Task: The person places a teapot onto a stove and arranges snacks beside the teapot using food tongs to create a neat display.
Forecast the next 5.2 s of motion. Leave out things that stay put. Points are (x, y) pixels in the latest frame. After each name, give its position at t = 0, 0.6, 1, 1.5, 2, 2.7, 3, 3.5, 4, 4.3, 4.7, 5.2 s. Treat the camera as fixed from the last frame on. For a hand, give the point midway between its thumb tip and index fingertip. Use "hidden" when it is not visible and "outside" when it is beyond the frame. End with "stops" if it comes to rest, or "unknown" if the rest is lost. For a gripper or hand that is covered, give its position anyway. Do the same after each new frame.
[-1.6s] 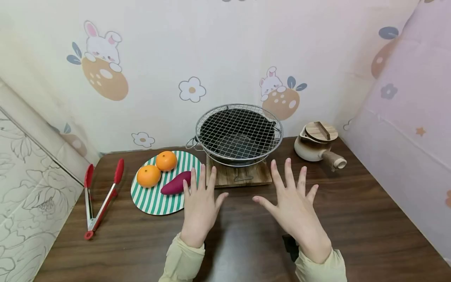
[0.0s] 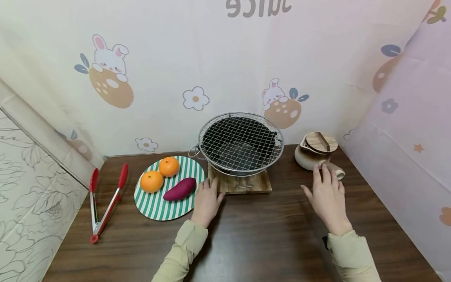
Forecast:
ceramic teapot with wooden lid: (314, 152) (314, 152) (314, 152) (315, 152) (314, 152) (316, 138) (313, 124) (298, 109) (263, 110) (252, 111) (248, 113) (248, 113)
right hand: (318, 177) (335, 168) (337, 165) (335, 172) (336, 170) (339, 153) (340, 141) (326, 127) (298, 123) (284, 121) (284, 121) (278, 122)

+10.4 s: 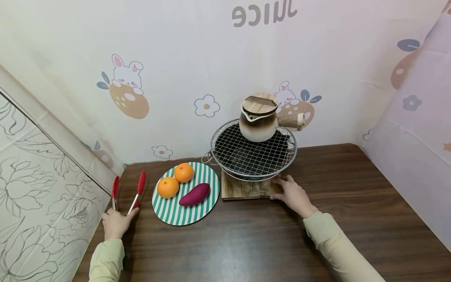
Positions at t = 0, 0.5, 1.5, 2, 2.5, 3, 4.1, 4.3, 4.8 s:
red-tipped metal tongs: (124, 206) (122, 207) (162, 211) (170, 215) (172, 215) (174, 212) (168, 183) (171, 179) (181, 166)
purple sweet potato: (196, 195) (196, 195) (196, 195) (196, 195) (196, 195) (195, 194) (185, 160) (189, 154) (200, 142)
left hand: (130, 213) (124, 209) (164, 213) (175, 218) (178, 219) (179, 218) (171, 191) (174, 186) (186, 174)

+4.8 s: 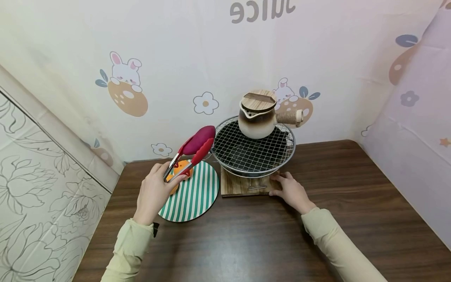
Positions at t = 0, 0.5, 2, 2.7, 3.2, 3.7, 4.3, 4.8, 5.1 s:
red-tipped metal tongs: (180, 163) (190, 156) (202, 147) (199, 148) (187, 149) (164, 160) (152, 183) (151, 197) (152, 199)
purple sweet potato: (199, 139) (211, 134) (220, 132) stops
left hand: (185, 171) (196, 162) (206, 154) (204, 155) (192, 157) (167, 168) (155, 188) (153, 202) (154, 205)

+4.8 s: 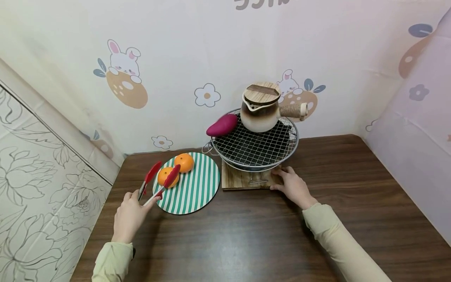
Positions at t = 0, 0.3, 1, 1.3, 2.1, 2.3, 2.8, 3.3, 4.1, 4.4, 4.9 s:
red-tipped metal tongs: (151, 190) (152, 192) (157, 193) (157, 192) (151, 190) (151, 187) (161, 178) (172, 170) (202, 158) (207, 156) (211, 155)
orange mandarin: (168, 177) (168, 177) (167, 177) (167, 178) (163, 171) (164, 166) (174, 156) (187, 147) (221, 139) (227, 138) (233, 137)
left hand: (153, 195) (155, 198) (159, 200) (159, 201) (154, 195) (155, 192) (164, 185) (175, 177) (205, 168) (210, 165) (216, 161)

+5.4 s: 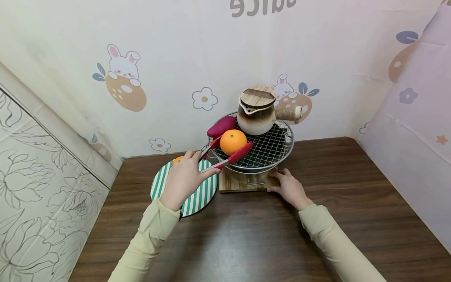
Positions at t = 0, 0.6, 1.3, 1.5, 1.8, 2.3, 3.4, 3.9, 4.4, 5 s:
red-tipped metal tongs: (212, 158) (212, 158) (206, 147) (197, 147) (181, 150) (170, 159) (169, 174) (168, 175) (169, 178) (172, 179)
left hand: (217, 163) (218, 163) (211, 155) (202, 154) (188, 156) (175, 164) (172, 180) (172, 182) (172, 185) (174, 188)

